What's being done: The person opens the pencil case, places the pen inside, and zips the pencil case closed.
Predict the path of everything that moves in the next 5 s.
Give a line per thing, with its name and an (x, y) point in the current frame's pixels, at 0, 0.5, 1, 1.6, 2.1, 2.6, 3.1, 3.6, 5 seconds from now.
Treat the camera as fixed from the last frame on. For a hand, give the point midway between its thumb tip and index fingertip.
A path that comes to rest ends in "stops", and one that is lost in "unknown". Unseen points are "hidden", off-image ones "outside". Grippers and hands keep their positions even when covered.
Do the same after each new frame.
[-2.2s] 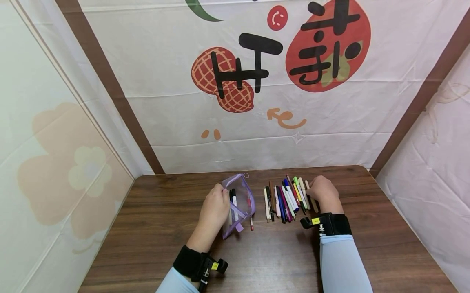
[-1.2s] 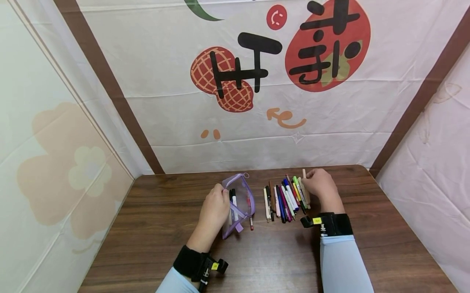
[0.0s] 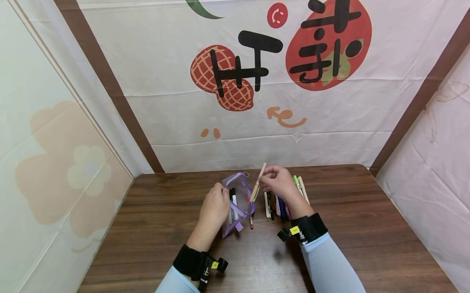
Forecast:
slim beige pen: (258, 181) (247, 189) hidden hidden hidden hidden hidden hidden hidden
cream marker: (304, 190) (304, 190) (304, 190) (304, 190) (304, 190) (304, 190) (304, 190) (304, 190) (300, 179)
right hand: (251, 176) (238, 184) (228, 198) (264, 179) (281, 178) (290, 181) (295, 184) (294, 188) (291, 173)

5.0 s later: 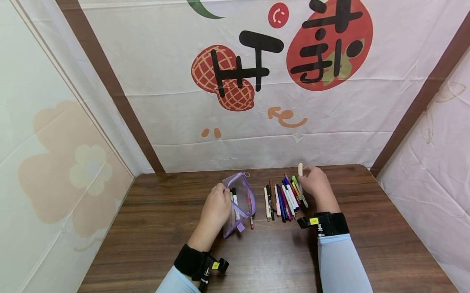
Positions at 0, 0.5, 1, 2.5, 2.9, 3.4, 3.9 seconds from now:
cream marker: (300, 179) (290, 172) (277, 174) hidden hidden hidden hidden
right hand: (292, 173) (282, 166) (271, 163) (231, 192) (251, 180) (272, 174) (284, 178)

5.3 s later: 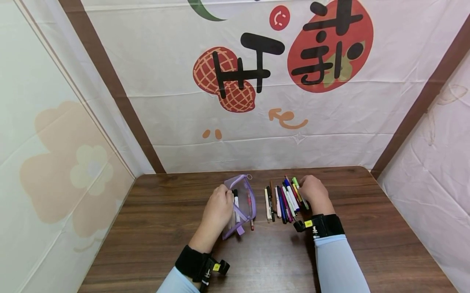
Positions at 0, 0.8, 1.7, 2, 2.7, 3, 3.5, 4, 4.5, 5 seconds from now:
white marker with green cap: (301, 193) (302, 192) (296, 178) (284, 175) (254, 188) (247, 196) (240, 203) stops
right hand: (291, 187) (292, 190) (289, 168) (278, 164) (248, 175) (238, 185) (232, 192) (256, 180) (270, 178) (279, 182)

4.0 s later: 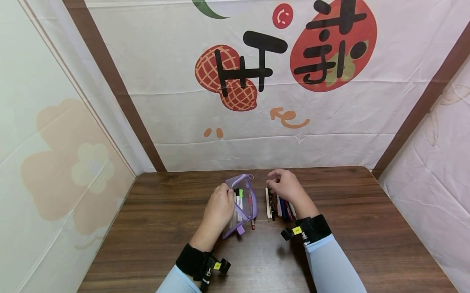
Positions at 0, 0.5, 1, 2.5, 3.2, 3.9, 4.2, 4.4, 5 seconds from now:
yellow and black pen: (300, 196) (300, 196) (300, 196) (300, 196) (301, 196) (298, 186) (284, 182) (277, 181) (250, 193)
right hand: (257, 179) (271, 178) (280, 181) (288, 191) (290, 192) (287, 180) (275, 176) (268, 175) (242, 189)

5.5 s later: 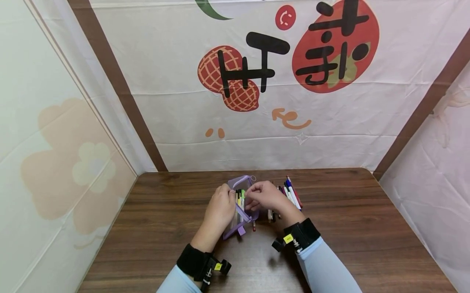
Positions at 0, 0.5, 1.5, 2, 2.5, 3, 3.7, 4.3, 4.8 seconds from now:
red and white pencil: (296, 193) (296, 193) (296, 193) (296, 193) (297, 193) (298, 193) (289, 183) (267, 184) (246, 198)
right hand: (237, 195) (263, 182) (281, 184) (283, 186) (286, 189) (287, 191) (280, 179) (258, 180) (238, 195)

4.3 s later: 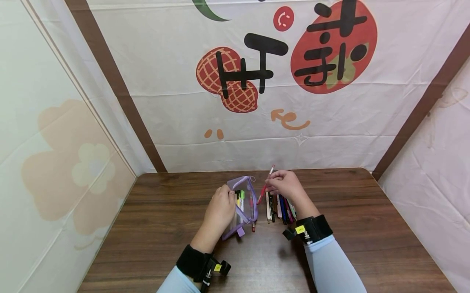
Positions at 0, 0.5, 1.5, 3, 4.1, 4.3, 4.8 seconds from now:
red and white pencil: (266, 185) (245, 199) hidden hidden hidden hidden hidden
white marker with blue cap: (293, 196) (293, 196) (293, 196) (293, 196) (296, 194) (294, 190) (284, 184)
right hand: (257, 181) (237, 196) (249, 187) (281, 189) (284, 190) (284, 183) (276, 177)

